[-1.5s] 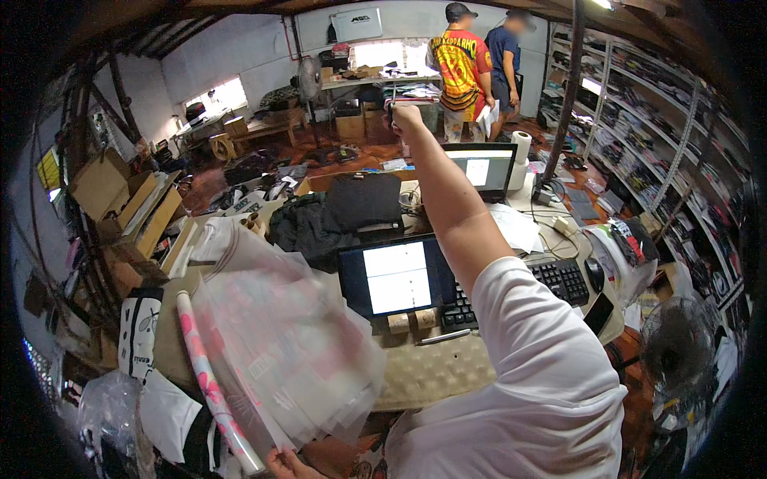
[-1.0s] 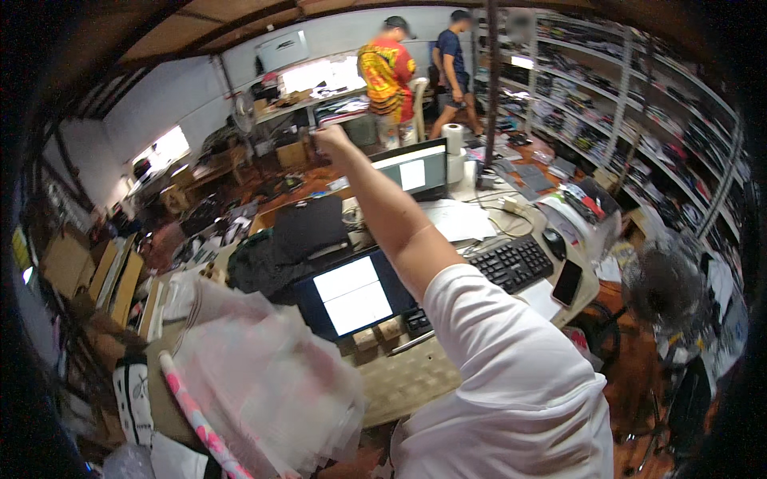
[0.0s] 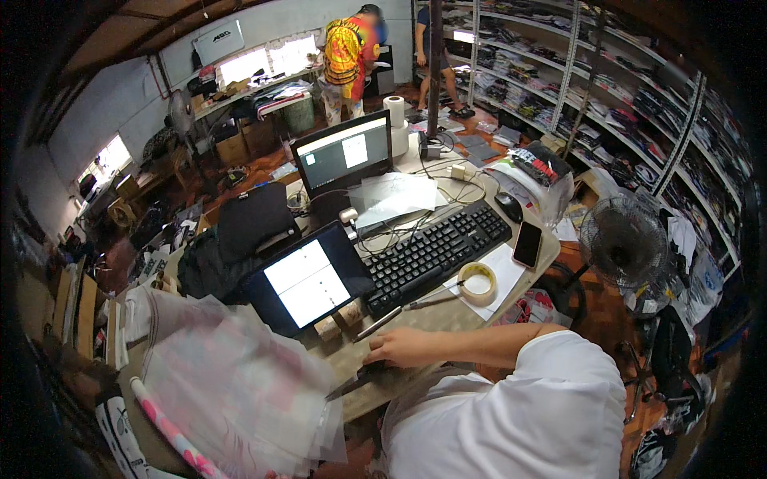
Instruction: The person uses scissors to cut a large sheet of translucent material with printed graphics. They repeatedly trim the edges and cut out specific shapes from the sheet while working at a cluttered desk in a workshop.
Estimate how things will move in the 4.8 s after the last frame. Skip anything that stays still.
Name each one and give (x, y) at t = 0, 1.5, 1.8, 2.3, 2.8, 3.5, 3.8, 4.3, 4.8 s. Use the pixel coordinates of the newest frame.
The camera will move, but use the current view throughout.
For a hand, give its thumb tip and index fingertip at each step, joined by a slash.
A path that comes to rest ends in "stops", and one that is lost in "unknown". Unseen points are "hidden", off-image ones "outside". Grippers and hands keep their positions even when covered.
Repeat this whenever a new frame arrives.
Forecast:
black-handled scissors: (357, 380) (371, 371) (371, 371) (384, 430) outside (254, 465) (213, 436) (148, 368) (217, 387)
roll of translucent printed film: (174, 441) (206, 462) (207, 469) (205, 471) (208, 471) (203, 468) (206, 463) (208, 462) (203, 469)
left hand: (281, 478)/(276, 478) outside outside outside outside outside outside outside (289, 472)/(275, 471)
right hand: (387, 361)/(366, 362) (337, 303)/(340, 302) (408, 343)/(391, 338) (400, 428)/(394, 425) outside (248, 471)/(270, 478) (200, 438)/(222, 446) (136, 373)/(149, 375) (216, 380)/(231, 393)

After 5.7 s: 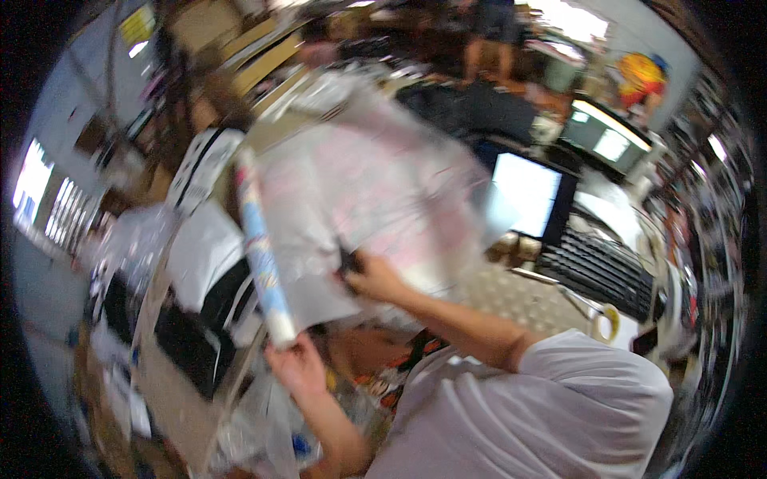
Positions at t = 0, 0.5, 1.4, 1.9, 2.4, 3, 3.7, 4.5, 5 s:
black-handled scissors: (346, 257) (323, 170) (517, 157) (479, 294) (406, 333) (375, 285) (346, 232) (341, 160) (318, 107)
left hand: (268, 341)/(278, 324) (264, 320)/(277, 302) (320, 329)/(333, 316) (354, 300)/(361, 296) (353, 301)/(351, 319) (356, 300)/(359, 303) (339, 306)/(348, 313) (340, 319)/(349, 328) (328, 338)/(337, 336)
right hand: (339, 276)/(354, 268) (313, 198)/(315, 200) (503, 168)/(512, 173) (498, 283)/(483, 308) (416, 338)/(417, 368) (371, 286)/(380, 312) (342, 225)/(344, 254) (333, 157)/(339, 168) (310, 110)/(322, 122)

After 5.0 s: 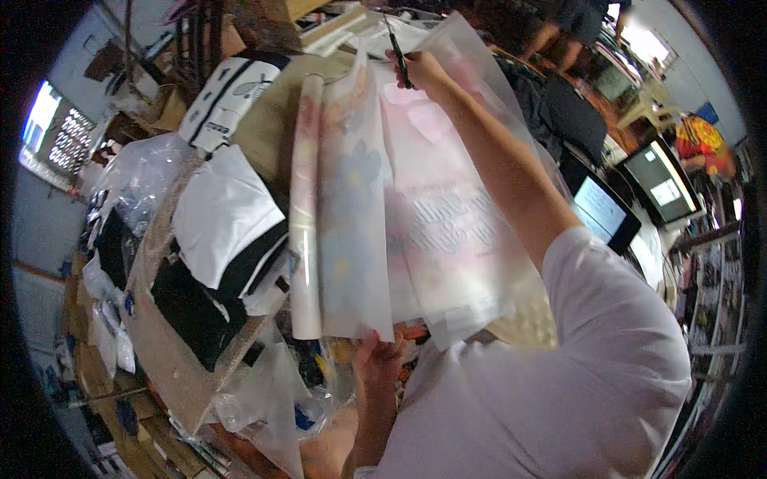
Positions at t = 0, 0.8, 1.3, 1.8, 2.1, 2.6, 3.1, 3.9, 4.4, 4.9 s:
black-handled scissors: (397, 54) (488, 90) (621, 165) (434, 359) (427, 338) (395, 226) (346, 96) (374, 187) (597, 116) (517, 348)
roll of translucent printed film: (304, 206) (309, 219) (321, 227) (308, 234) (311, 230) (303, 224) (301, 217) (309, 216) (308, 229) (316, 227)
left hand: (367, 331)/(377, 330) (305, 312)/(321, 295) (365, 312)/(363, 304) (377, 307)/(377, 306) (383, 303)/(383, 309) (386, 312)/(380, 308) (374, 335)/(365, 333) (340, 326)/(347, 307) (327, 314)/(336, 295) (442, 279)/(443, 274)
right hand: (387, 55)/(397, 72) (487, 106)/(466, 112) (610, 160)/(605, 165) (444, 372)/(435, 389) (431, 351)/(425, 368) (384, 221)/(393, 246) (331, 93)/(346, 108) (369, 217)/(373, 216) (581, 119)/(579, 126) (534, 361)/(516, 381)

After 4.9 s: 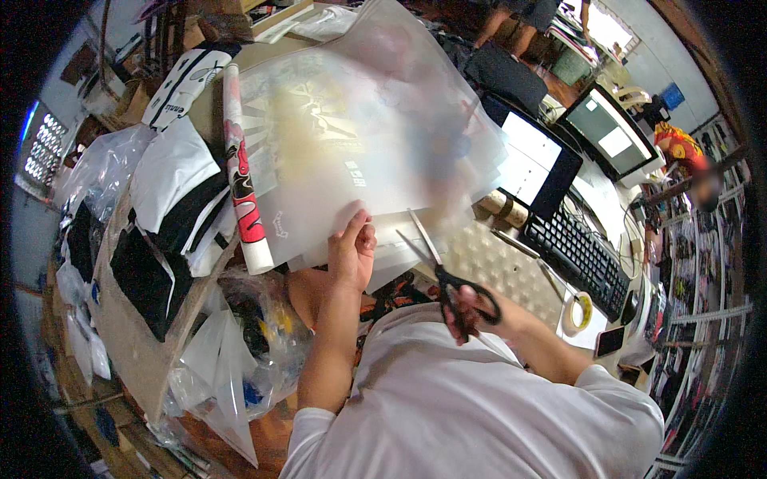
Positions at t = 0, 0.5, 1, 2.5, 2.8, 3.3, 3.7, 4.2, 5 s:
black-handled scissors: (446, 278) (421, 234) (364, 108) (348, 93) (472, 28) (501, 186) (428, 262) (379, 230) (302, 66)
roll of translucent printed film: (240, 171) (242, 166) (240, 149) (238, 144) (237, 144) (238, 157) (238, 157) (238, 155) (233, 147)
left hand: (360, 216)/(363, 213) (380, 201)/(381, 214) (365, 213)/(364, 224) (260, 264)/(274, 242) (248, 263)/(263, 241) (323, 223)/(325, 221) (340, 210)/(342, 215) (346, 216)/(339, 234) (322, 248)/(321, 247)
right hand: (466, 289)/(455, 320) (418, 245)/(422, 272) (355, 99)/(369, 125) (336, 119)/(337, 124) (452, 47)/(451, 55) (513, 183)/(497, 205) (440, 269)/(430, 299) (374, 240)/(378, 266) (307, 51)/(312, 66)

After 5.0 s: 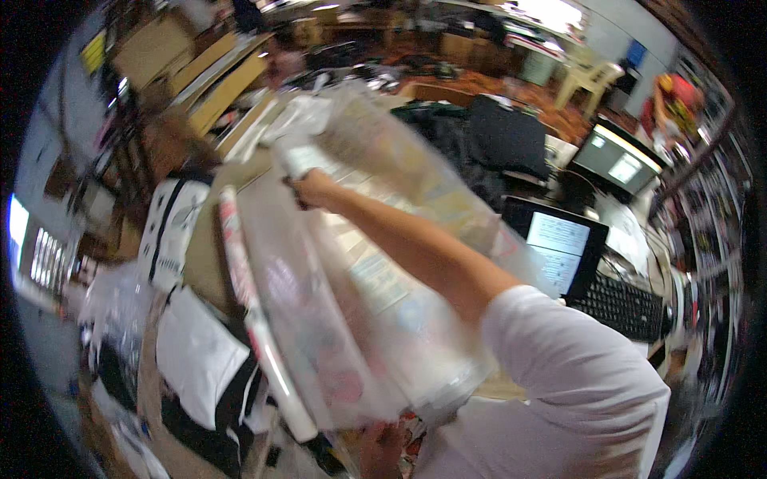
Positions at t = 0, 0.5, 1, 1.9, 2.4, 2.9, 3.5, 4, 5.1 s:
black-handled scissors: (295, 189) (337, 228) (307, 319) (315, 329) (379, 221) (535, 199) (436, 442) (401, 402) (309, 179)
roll of translucent printed film: (255, 321) (278, 271) (271, 296) (276, 311) (278, 327) (278, 336) (276, 352) (273, 348) (270, 320)
left hand: (385, 405)/(382, 401) (365, 425)/(370, 436) (385, 374)/(363, 359) (359, 404)/(357, 390) (284, 420)/(293, 403) (306, 417)/(311, 401) (350, 395)/(359, 395) (365, 389)/(364, 389) (383, 428)/(374, 422)
right hand: (295, 170)/(306, 185) (322, 248)/(337, 258) (333, 352)/(328, 333) (337, 351)/(334, 334) (374, 255)/(369, 249) (524, 225)/(527, 220) (450, 454)/(450, 465) (401, 415)/(408, 424) (300, 180)/(312, 195)

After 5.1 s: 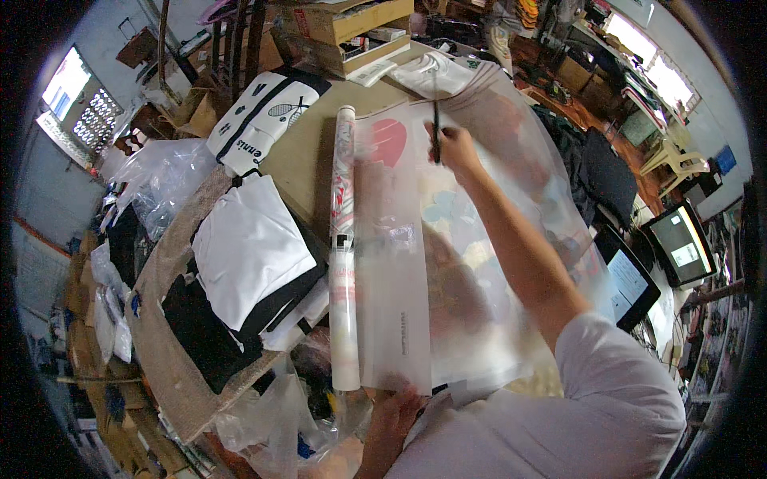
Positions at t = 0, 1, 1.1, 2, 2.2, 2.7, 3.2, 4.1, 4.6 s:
black-handled scissors: (435, 129) (610, 186) (610, 203) (491, 270) (492, 262) (628, 234) (510, 415) (494, 377) (472, 309)
roll of translucent printed film: (343, 245) (346, 270) (348, 271) (350, 279) (344, 268) (341, 288) (344, 280) (348, 277) (341, 266)
left hand: (412, 392)/(404, 384) (342, 362)/(350, 349) (352, 362)/(361, 350) (407, 358)/(417, 355) (378, 367)/(367, 362) (337, 373)/(358, 352) (412, 352)/(412, 345) (454, 337)/(449, 339) (449, 345)/(440, 341)
right hand: (427, 127)/(431, 145) (598, 209)/(599, 211) (594, 223)/(598, 224) (478, 287)/(474, 292) (479, 286)/(482, 287) (606, 254)/(601, 251) (529, 422)/(510, 430) (499, 392)/(490, 405) (467, 310)/(471, 332)

